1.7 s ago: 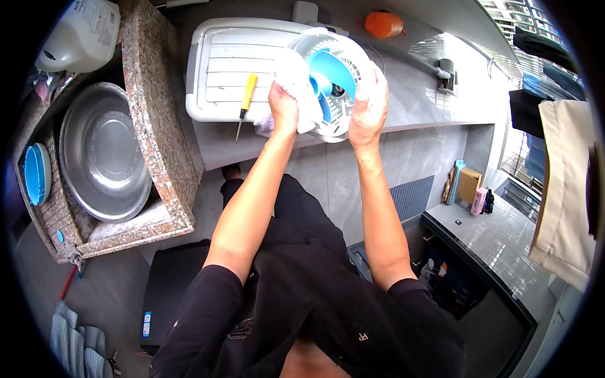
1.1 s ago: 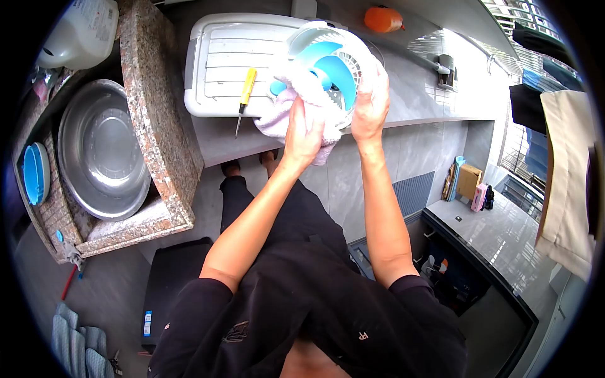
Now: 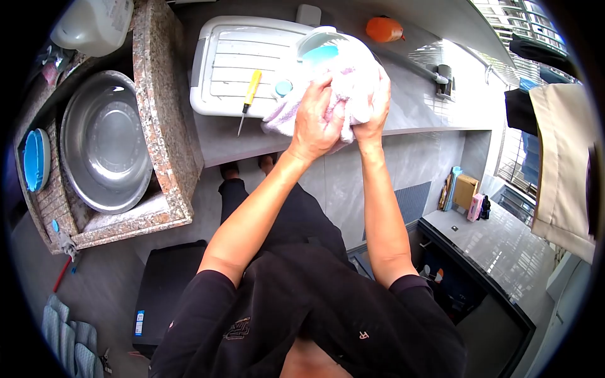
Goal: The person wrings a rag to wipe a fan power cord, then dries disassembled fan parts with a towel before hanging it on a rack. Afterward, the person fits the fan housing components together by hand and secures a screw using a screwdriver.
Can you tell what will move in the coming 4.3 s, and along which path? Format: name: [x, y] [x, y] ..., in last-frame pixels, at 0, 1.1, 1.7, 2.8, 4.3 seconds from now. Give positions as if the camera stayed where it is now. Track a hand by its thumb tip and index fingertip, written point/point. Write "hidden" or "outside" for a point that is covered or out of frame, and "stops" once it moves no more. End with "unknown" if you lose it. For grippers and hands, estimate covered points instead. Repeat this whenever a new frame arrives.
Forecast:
pale pink towel: [331, 90] [300, 75] [312, 86] [290, 94] [272, 73]
white desk fan body with blue blades: [326, 59] [347, 78] [339, 75] [332, 83] [331, 84]
left hand: [341, 103]/[339, 82] [258, 49]/[287, 40] [307, 66]/[309, 70] [304, 122]/[310, 110] [286, 76]/[282, 78]

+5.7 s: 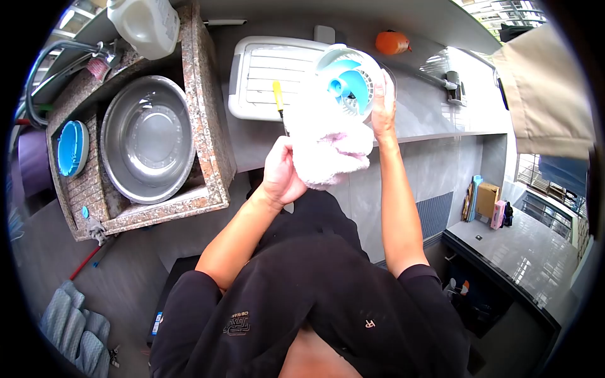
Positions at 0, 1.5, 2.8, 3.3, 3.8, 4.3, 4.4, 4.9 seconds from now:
pale pink towel: [326, 144] [169, 281] [178, 254] [118, 251] [87, 196] [126, 240] [123, 249] [128, 327]
blue and white round fan grille cover: [73, 148] [66, 157] [98, 196] [86, 198] [99, 266] [91, 228] [94, 228] [100, 194]
white desk fan body with blue blades: [347, 85] [296, 116] stops
left hand: [293, 139]/[326, 129] [71, 168]/[60, 169] [62, 220]/[71, 198] [74, 254]/[95, 248] [65, 295]/[79, 287] [46, 249]/[55, 234] [46, 248]/[54, 231] [49, 216]/[51, 212]
right hand: [377, 82]/[382, 71] [158, 281]/[153, 275] [174, 257]/[172, 230] [117, 256]/[100, 247] [83, 207]/[88, 185] [107, 227]/[105, 206] [107, 240]/[102, 216] [142, 343]/[130, 330]

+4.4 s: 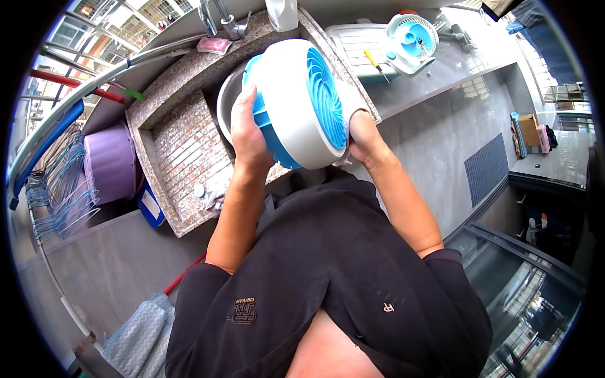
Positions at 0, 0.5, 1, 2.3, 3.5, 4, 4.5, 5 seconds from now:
pale pink towel: [352, 102] [413, 114] [301, 65] [385, 122] [388, 98] [382, 57] [366, 102] [415, 74]
blue and white round fan grille cover: [298, 104] [303, 79] [332, 120] [330, 102] [301, 71] [328, 77] [297, 46] [354, 71]
left hand: [245, 86]/[268, 72] [233, 83]/[255, 65] [271, 83]/[302, 69] [268, 91]/[297, 77] [311, 56]/[315, 46] [382, 125]/[380, 100] [344, 99]/[332, 69] [369, 135]/[389, 106]
right hand: [341, 87]/[317, 84] [428, 133]/[419, 111] [349, 56]/[345, 36] [383, 123]/[374, 106] [418, 107]/[420, 84] [360, 71]/[349, 40] [387, 113]/[378, 93] [392, 60]/[418, 28]

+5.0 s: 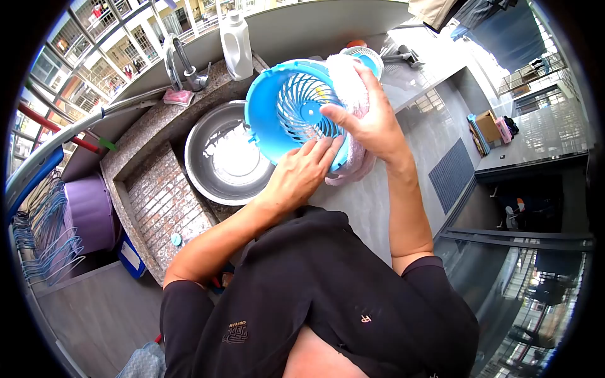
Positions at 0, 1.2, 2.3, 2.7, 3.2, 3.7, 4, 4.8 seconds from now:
pale pink towel: [352, 109] [373, 143] [318, 132] [318, 106] [312, 105] [360, 97] [371, 90] [304, 82]
blue and white round fan grille cover: [301, 115] [301, 135] [284, 132] [288, 138] [286, 136] [283, 134] [288, 131] [280, 116]
left hand: [321, 170]/[336, 141] [264, 184]/[250, 119] [293, 155]/[270, 115] [288, 138]/[280, 112] [285, 154]/[266, 107] [241, 130]/[256, 118] [234, 126]/[260, 115] [241, 117]/[254, 104]
right hand: [330, 101]/[352, 67] [374, 137]/[378, 124] [331, 128]/[318, 110] [301, 137]/[294, 112] [312, 129]/[295, 115] [385, 71]/[378, 58] [382, 71]/[379, 52] [300, 121]/[288, 107]

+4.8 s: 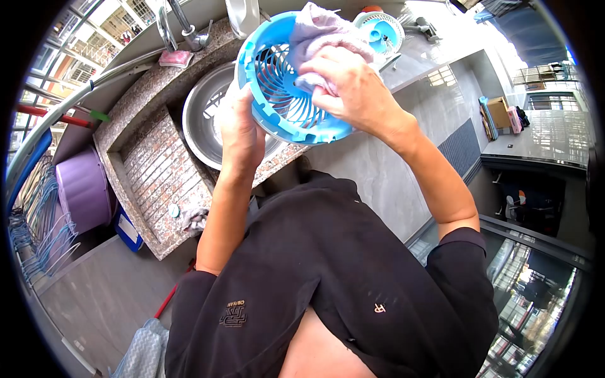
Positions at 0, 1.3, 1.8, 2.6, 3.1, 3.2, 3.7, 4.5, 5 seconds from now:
pale pink towel: [326, 43] [420, 117] [452, 107] [369, 130] [320, 147] [313, 142] [370, 48] [405, 144] [448, 163]
blue and white round fan grille cover: [295, 80] [278, 91] [310, 99] [339, 94] [285, 59] [279, 56] [292, 68] [254, 94] [151, 174]
left hand: [246, 80]/[263, 65] [211, 106]/[233, 92] [202, 124]/[224, 108] [299, 144]/[290, 120] [281, 103]/[283, 97] [276, 96]/[280, 96] [292, 112]/[291, 120] [218, 145]/[215, 128] [133, 175]/[124, 184]
right hand: [319, 88]/[305, 70] [492, 115]/[476, 92] [480, 118]/[455, 81] [396, 80]/[376, 54] [353, 106]/[318, 90] [352, 108]/[324, 87] [366, 72]/[356, 41] [462, 146]/[439, 117] [473, 169]/[453, 130]

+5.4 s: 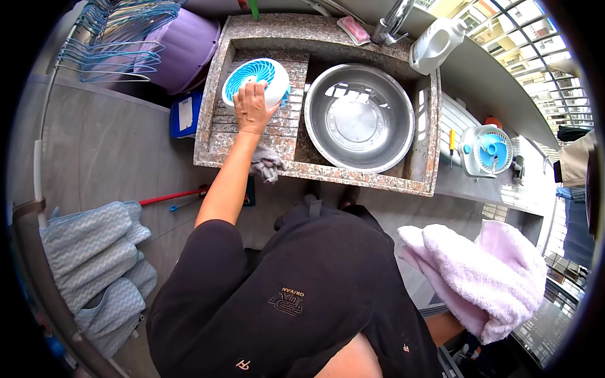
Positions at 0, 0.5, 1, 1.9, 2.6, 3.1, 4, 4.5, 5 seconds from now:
pale pink towel: [482, 276] [458, 235] [304, 195] [195, 308] [139, 366] [149, 363] [133, 350] [133, 350] hidden
left hand: [277, 102]/[265, 83] [281, 117]/[276, 96] [225, 185]/[267, 169] [189, 364]/[183, 361] outside outside outside unknown
right hand: [496, 291]/[500, 251] [478, 252]/[467, 195] [353, 240]/[304, 207] [163, 353]/[156, 345] outside/[116, 372] [113, 370]/[104, 359] [265, 270]/[258, 268] [306, 232]/[297, 228] [340, 214]/[331, 208]

